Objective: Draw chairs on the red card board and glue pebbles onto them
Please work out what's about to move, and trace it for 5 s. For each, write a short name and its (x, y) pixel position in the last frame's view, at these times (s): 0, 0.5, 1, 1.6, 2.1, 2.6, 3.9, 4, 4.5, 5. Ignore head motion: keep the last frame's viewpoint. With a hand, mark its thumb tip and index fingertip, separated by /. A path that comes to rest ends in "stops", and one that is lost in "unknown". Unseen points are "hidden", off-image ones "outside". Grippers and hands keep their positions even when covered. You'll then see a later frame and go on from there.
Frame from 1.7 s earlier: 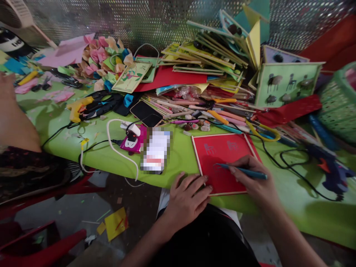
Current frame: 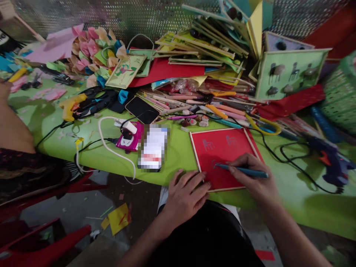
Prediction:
blue marker pen: (243, 171) (252, 170) (250, 171) (250, 169) (253, 167) (252, 166) (248, 161) (244, 160) (239, 163) (237, 163)
right hand: (228, 166)/(233, 168) (236, 164)/(241, 167) (235, 166)/(240, 168) (234, 164)/(241, 169) (237, 162)/(243, 165) (237, 161)/(244, 162) (234, 160)/(236, 155) (230, 162)/(233, 156) (224, 161)/(231, 161) (222, 162)/(228, 163)

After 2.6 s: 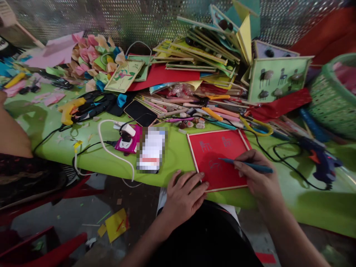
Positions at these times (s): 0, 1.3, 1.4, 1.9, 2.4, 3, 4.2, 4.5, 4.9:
blue marker pen: (247, 165) (243, 161) (239, 160) (235, 163) (233, 164) (233, 162) (242, 163) (239, 167) (236, 168)
right hand: (233, 161)/(239, 162) (229, 160)/(232, 155) (226, 162)/(229, 157) (221, 161)/(228, 161) (219, 162)/(225, 163) (219, 161)/(226, 162) (226, 160)/(233, 163) (225, 164)/(232, 166) (222, 165)/(228, 167)

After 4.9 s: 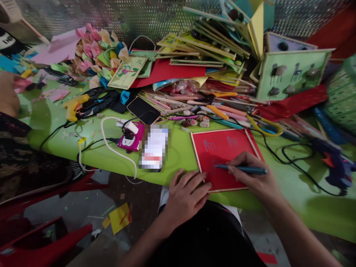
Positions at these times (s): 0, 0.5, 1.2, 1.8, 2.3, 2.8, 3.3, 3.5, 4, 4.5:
blue marker pen: (241, 168) (242, 168) (244, 167) (240, 168) (243, 167) (240, 167) (242, 167) (241, 166) (242, 166) (266, 161)
right hand: (226, 166)/(232, 168) (228, 165)/(233, 167) (229, 163)/(235, 166) (225, 165)/(232, 166) (227, 162)/(235, 165) (225, 164)/(232, 166) (227, 162)/(233, 164) (226, 163)/(232, 165) (227, 162)/(233, 164) (255, 156)/(259, 159)

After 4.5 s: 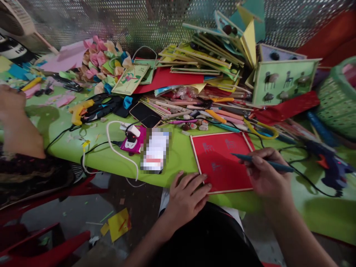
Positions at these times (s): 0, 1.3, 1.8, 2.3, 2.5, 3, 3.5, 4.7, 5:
blue marker pen: (263, 162) (291, 171) (287, 170) stops
left hand: (206, 192)/(211, 186) (205, 187)/(207, 186) (206, 188)/(207, 179) (204, 189)/(202, 192) (205, 192)/(204, 192) (207, 182)/(207, 185) (206, 183)/(205, 183) (208, 221)/(210, 228) (205, 225)/(214, 227)
right hand: (252, 158)/(256, 160) (305, 174)/(293, 168) (299, 171)/(289, 167) (298, 175)/(293, 169) (297, 174)/(293, 169) (296, 173)/(292, 168) (297, 175)/(291, 168) (297, 174)/(290, 168) (298, 172)/(288, 167)

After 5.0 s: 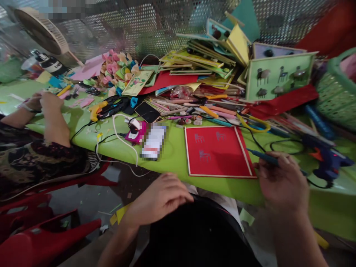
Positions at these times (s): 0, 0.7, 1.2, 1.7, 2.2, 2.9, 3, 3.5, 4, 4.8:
blue marker pen: (269, 159) (248, 154) (246, 154) (247, 156) (247, 155) (249, 159) (248, 158) (249, 160) (249, 159) (252, 159)
left hand: (186, 198)/(193, 201) (186, 175)/(195, 171) stops
right hand: (277, 158)/(271, 156) (236, 150)/(241, 153) (235, 151)/(241, 155) (236, 153)/(241, 157) (236, 153)/(241, 156) (238, 155)/(242, 159) (237, 154)/(243, 159) (238, 156)/(243, 161) (239, 155)/(244, 160) (241, 154)/(244, 157)

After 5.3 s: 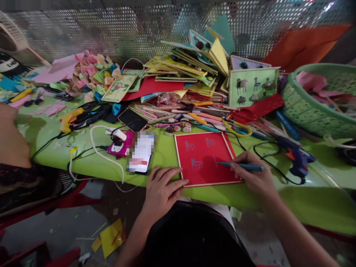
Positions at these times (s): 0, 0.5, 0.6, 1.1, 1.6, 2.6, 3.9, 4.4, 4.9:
blue marker pen: (240, 166) (238, 166) (238, 166) (243, 165) (244, 164) (243, 165) (246, 166) stops
right hand: (229, 162)/(234, 165) (228, 163)/(233, 166) (228, 164)/(233, 166) (233, 162)/(239, 166) (233, 161)/(239, 165) (233, 161)/(238, 165) (235, 161)/(241, 167) stops

